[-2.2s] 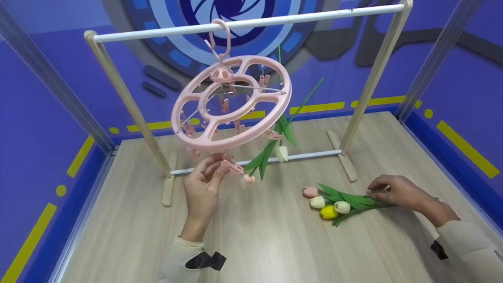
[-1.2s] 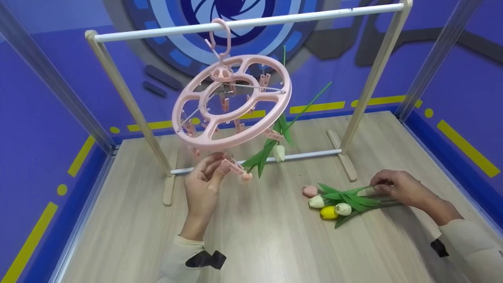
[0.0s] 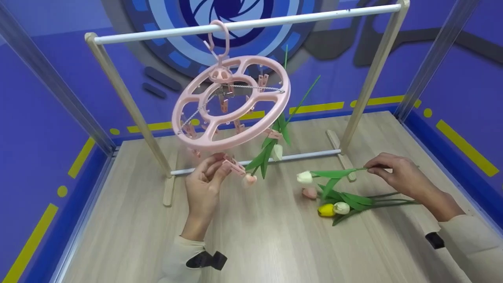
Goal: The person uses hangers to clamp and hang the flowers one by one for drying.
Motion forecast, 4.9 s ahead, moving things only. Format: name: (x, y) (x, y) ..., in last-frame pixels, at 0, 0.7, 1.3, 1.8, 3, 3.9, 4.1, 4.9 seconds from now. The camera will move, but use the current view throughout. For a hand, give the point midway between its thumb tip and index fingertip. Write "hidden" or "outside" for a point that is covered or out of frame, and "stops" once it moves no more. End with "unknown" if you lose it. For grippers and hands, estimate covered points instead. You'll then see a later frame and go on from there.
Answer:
white artificial tulip: (348, 171) (330, 172) (313, 180) (297, 181) (271, 176) (266, 173) stops
left hand: (231, 163) (235, 162) (239, 162) (242, 162) (256, 162) stops
right hand: (369, 174) (352, 173) (332, 175) (316, 176) (290, 171) (281, 173) stops

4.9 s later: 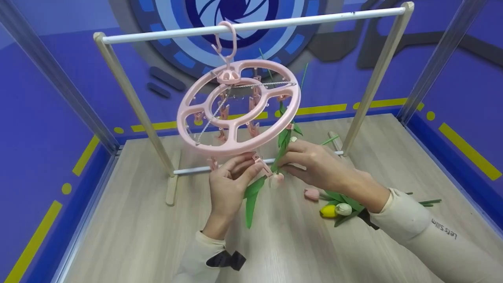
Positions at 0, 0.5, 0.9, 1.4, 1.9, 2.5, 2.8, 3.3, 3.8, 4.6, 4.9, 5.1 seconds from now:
white artificial tulip: (268, 174) (268, 174) (273, 172) (276, 171) (277, 170) (278, 169) (277, 166) (280, 163) (283, 157) (282, 152) stops
left hand: (261, 163) (254, 163) (232, 164) (216, 164) (225, 162) (224, 164) (222, 164) (232, 168) (239, 170) (237, 170) stops
right hand: (282, 173) (283, 172) (288, 172) (294, 169) (295, 170) (296, 169) (297, 167) (299, 165) (301, 162) (318, 169) (336, 167) (344, 167)

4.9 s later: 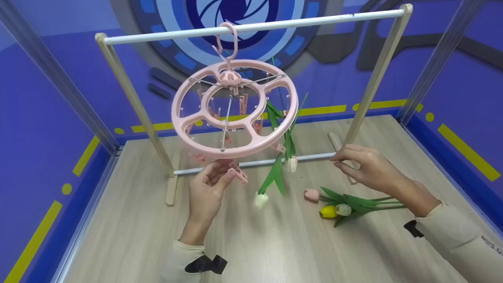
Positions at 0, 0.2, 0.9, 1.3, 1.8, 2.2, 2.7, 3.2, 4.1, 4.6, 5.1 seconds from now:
pink artificial tulip: (352, 200) (352, 200) (352, 200) (352, 200) (353, 199) (352, 199) (351, 188) (348, 178) (315, 193) (297, 192) (284, 188)
right hand: (336, 168) (344, 168) (370, 182) (376, 190) (379, 200) (378, 201) (379, 189) (374, 179) (342, 186) (324, 184) (311, 179)

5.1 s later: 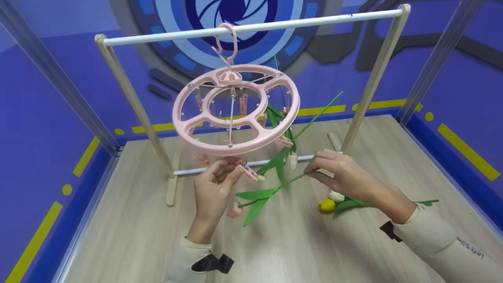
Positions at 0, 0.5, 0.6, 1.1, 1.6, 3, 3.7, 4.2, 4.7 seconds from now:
pink artificial tulip: (281, 187) (271, 180) (270, 180) (266, 176) stops
left hand: (244, 167) (247, 168) (248, 168) (252, 168) (253, 168) (235, 167) (201, 161) (214, 162) (215, 163)
right hand: (310, 179) (301, 173) (299, 172) (293, 170) (291, 170) (292, 174) (297, 173) stops

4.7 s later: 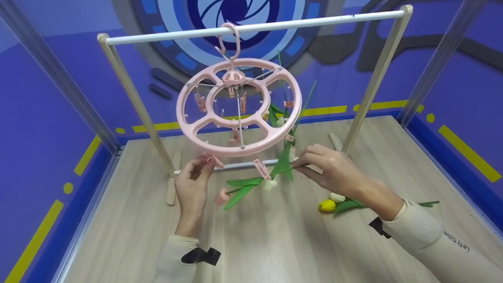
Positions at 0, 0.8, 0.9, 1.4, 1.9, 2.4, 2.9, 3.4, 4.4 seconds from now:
pink round clip hanger: (239, 106) (233, 108) (232, 108) (228, 109) stops
pink artificial tulip: (267, 176) (272, 171) (272, 171) (276, 163) (278, 161) stops
left hand: (216, 163) (223, 166) (225, 167) (233, 169) stops
right hand: (298, 173) (302, 170) (303, 170) (305, 166) (311, 172) (333, 172) (354, 174) (366, 183) (382, 203)

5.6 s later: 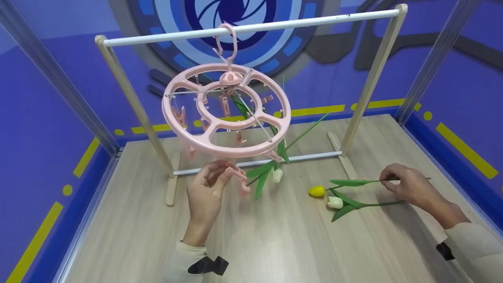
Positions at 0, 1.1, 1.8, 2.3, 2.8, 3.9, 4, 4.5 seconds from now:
yellow artificial tulip: (363, 182) (341, 180) (320, 181) (302, 180) (287, 180) (273, 177) stops
left hand: (233, 169) (238, 168) (244, 168) (248, 167) (255, 167) (265, 167) stops
right hand: (382, 186) (359, 183) (334, 182) (319, 179) (302, 178) (286, 177) stops

